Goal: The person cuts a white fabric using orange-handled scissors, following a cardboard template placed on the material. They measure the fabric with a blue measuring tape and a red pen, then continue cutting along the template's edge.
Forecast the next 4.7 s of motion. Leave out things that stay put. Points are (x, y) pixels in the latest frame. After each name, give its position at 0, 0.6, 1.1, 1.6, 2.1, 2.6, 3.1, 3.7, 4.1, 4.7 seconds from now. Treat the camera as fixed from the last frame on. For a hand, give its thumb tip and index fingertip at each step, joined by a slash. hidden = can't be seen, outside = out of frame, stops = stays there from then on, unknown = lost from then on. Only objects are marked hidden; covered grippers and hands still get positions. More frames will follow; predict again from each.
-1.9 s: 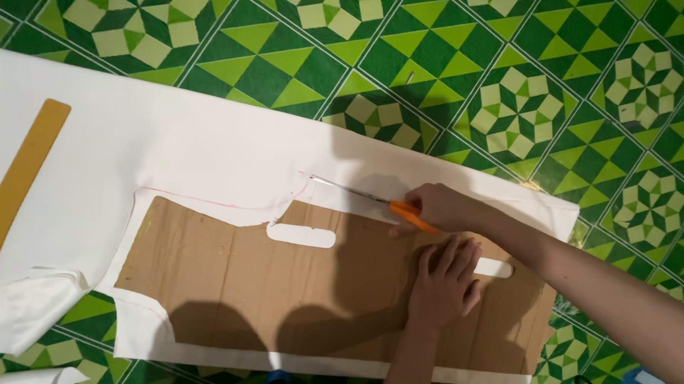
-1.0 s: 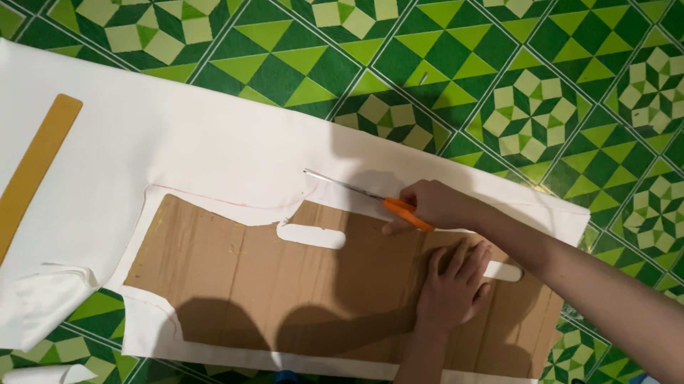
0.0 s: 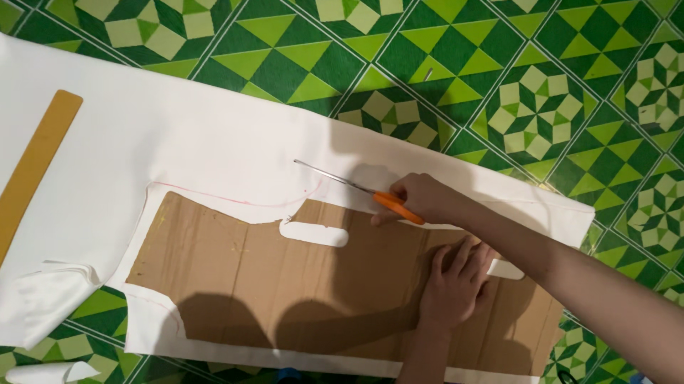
orange-handled scissors: (376, 195) (375, 189) (419, 180) (425, 150) (433, 139) (397, 119) (394, 113) (392, 107) stops
left hand: (488, 282)/(490, 246) (494, 277)/(493, 243) (481, 244)/(476, 212) (353, 244)/(342, 210) (353, 233)/(349, 202) (342, 245)/(344, 212) stops
right hand: (375, 226)/(401, 216) (374, 220)/(403, 210) (436, 191)/(448, 198) (427, 187)/(460, 170) (443, 170)/(465, 158) (419, 149)/(421, 124) (425, 137)/(430, 112) (422, 132)/(433, 105) (418, 114)/(426, 106) (422, 107)/(435, 96)

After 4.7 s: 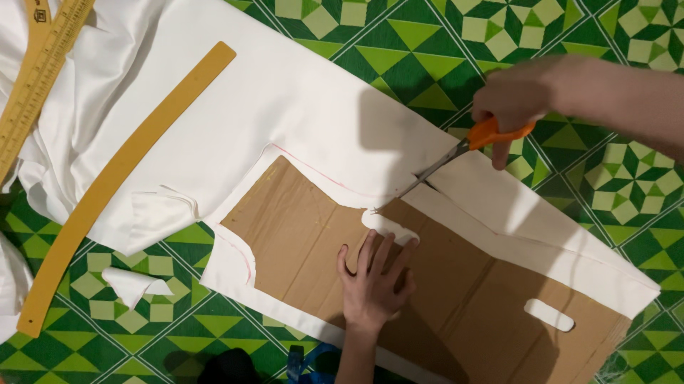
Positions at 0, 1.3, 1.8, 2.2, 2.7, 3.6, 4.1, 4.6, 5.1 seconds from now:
right hand: (496, 149)/(509, 138) (496, 170)/(491, 142) (490, 171)/(487, 143) (483, 152)/(475, 144) (495, 168)/(487, 134) (497, 130)/(485, 114) (507, 122)/(495, 118) (501, 168)/(494, 131) (501, 160)/(495, 140)

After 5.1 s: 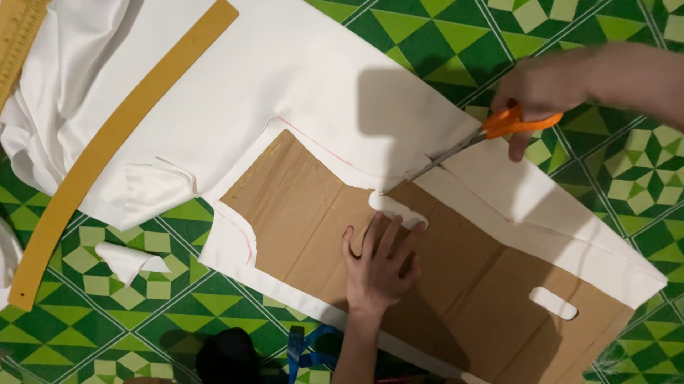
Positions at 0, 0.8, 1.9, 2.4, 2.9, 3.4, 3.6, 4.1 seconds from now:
orange-handled scissors: (482, 133) (482, 128) (485, 137) (483, 147) (479, 151) (475, 155) (471, 158) (464, 161)
right hand: (512, 156)/(509, 134) (518, 122)/(512, 121) (519, 129)/(509, 135) (513, 172)/(514, 153) (498, 179)/(495, 158) (490, 174)/(487, 164) (496, 184)/(496, 168) (482, 193)/(480, 166)

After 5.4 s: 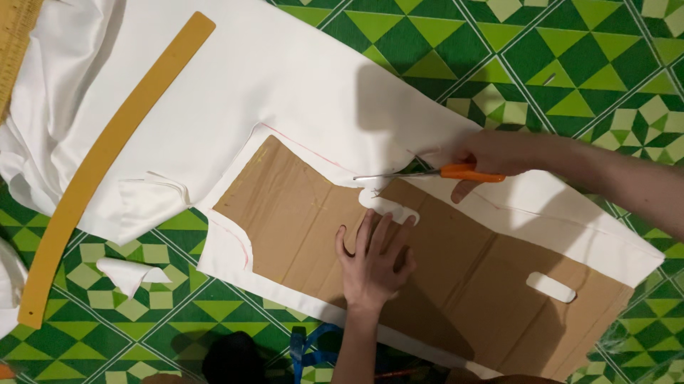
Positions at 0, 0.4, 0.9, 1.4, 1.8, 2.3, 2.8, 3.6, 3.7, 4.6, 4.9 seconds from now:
orange-handled scissors: (440, 174) (434, 178) (429, 185) (422, 187) (417, 192) (413, 200) (408, 201) (399, 202) (400, 200) (396, 175) (400, 175)
left hand: (408, 249)/(410, 220) (409, 251)/(410, 222) (409, 252)/(410, 223) (410, 249)/(402, 225) (410, 249)/(397, 227) (408, 251)/(393, 231) (410, 250)/(396, 231) (409, 244)/(395, 224) (411, 243)/(395, 225) (410, 225)/(395, 203) (415, 226)/(397, 201)
right hand: (455, 202)/(474, 177) (450, 207)/(463, 182) (441, 201)/(452, 185) (444, 196)/(447, 193) (429, 218)/(442, 204) (415, 231)/(440, 217) (409, 230)/(438, 219) (406, 231)/(435, 223) (403, 230)/(436, 218) (402, 204)/(423, 190) (403, 206)/(428, 192)

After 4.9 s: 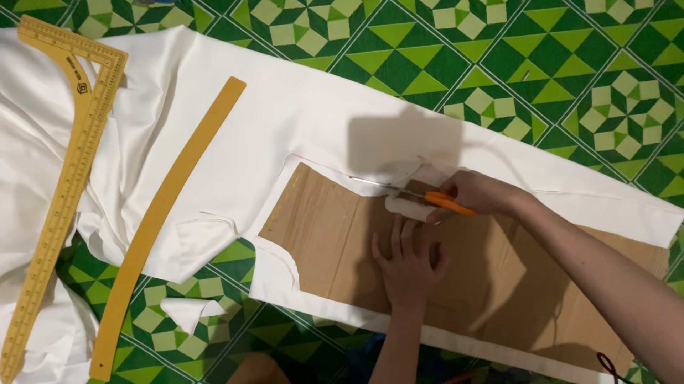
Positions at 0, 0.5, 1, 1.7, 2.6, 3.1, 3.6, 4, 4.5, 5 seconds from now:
orange-handled scissors: (425, 196) (418, 195) (409, 193) (405, 189) (389, 186) (383, 182) (375, 179) (365, 177) (359, 172) (350, 167)
right hand: (430, 225)/(453, 212) (423, 223)/(448, 210) (414, 221)/(442, 207) (408, 215)/(439, 207) (391, 214)/(421, 204) (385, 205)/(398, 200) (378, 206)/(398, 199) (366, 204)/(401, 200) (376, 190)/(386, 191) (359, 183)/(381, 185)

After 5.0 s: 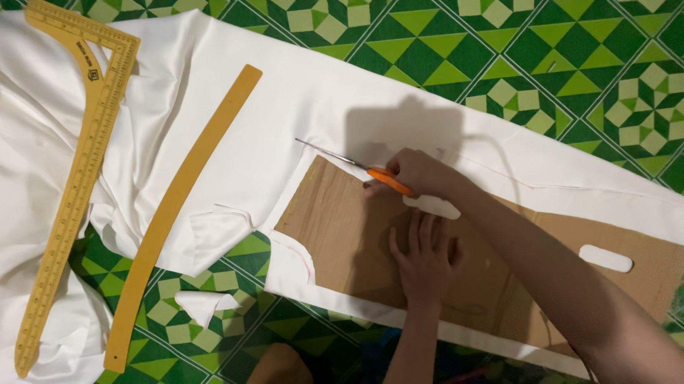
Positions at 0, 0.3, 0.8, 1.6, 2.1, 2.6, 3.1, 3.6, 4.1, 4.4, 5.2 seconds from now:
orange-handled scissors: (369, 171) (360, 168) (352, 165) (345, 165) (421, 173) (537, 148) (566, 119) (599, 194) (603, 246) (640, 277) outside
large white fabric: (228, 141) (228, 141) (228, 141) (228, 141) (228, 141) (228, 141) (197, 143) (195, 105) (196, 54) (145, 59) (145, 59)
left hand: (456, 239)/(442, 217) (456, 239)/(442, 217) (455, 238)/(441, 217) (454, 238)/(439, 217) (457, 240)/(441, 220) (453, 248)/(437, 223) (447, 248)/(432, 222) (368, 120)/(366, 102) (372, 62)/(366, 34) (425, 110)/(436, 91) (393, 288)/(429, 274)
right hand: (378, 186)/(400, 189) (364, 195)/(398, 189) (352, 192)/(386, 189) (343, 192)/(378, 185) (431, 199)/(452, 188) (542, 178)/(558, 159) (541, 140)/(557, 135) (582, 217)/(604, 211) (577, 258)/(592, 262) (618, 301)/(641, 290) outside

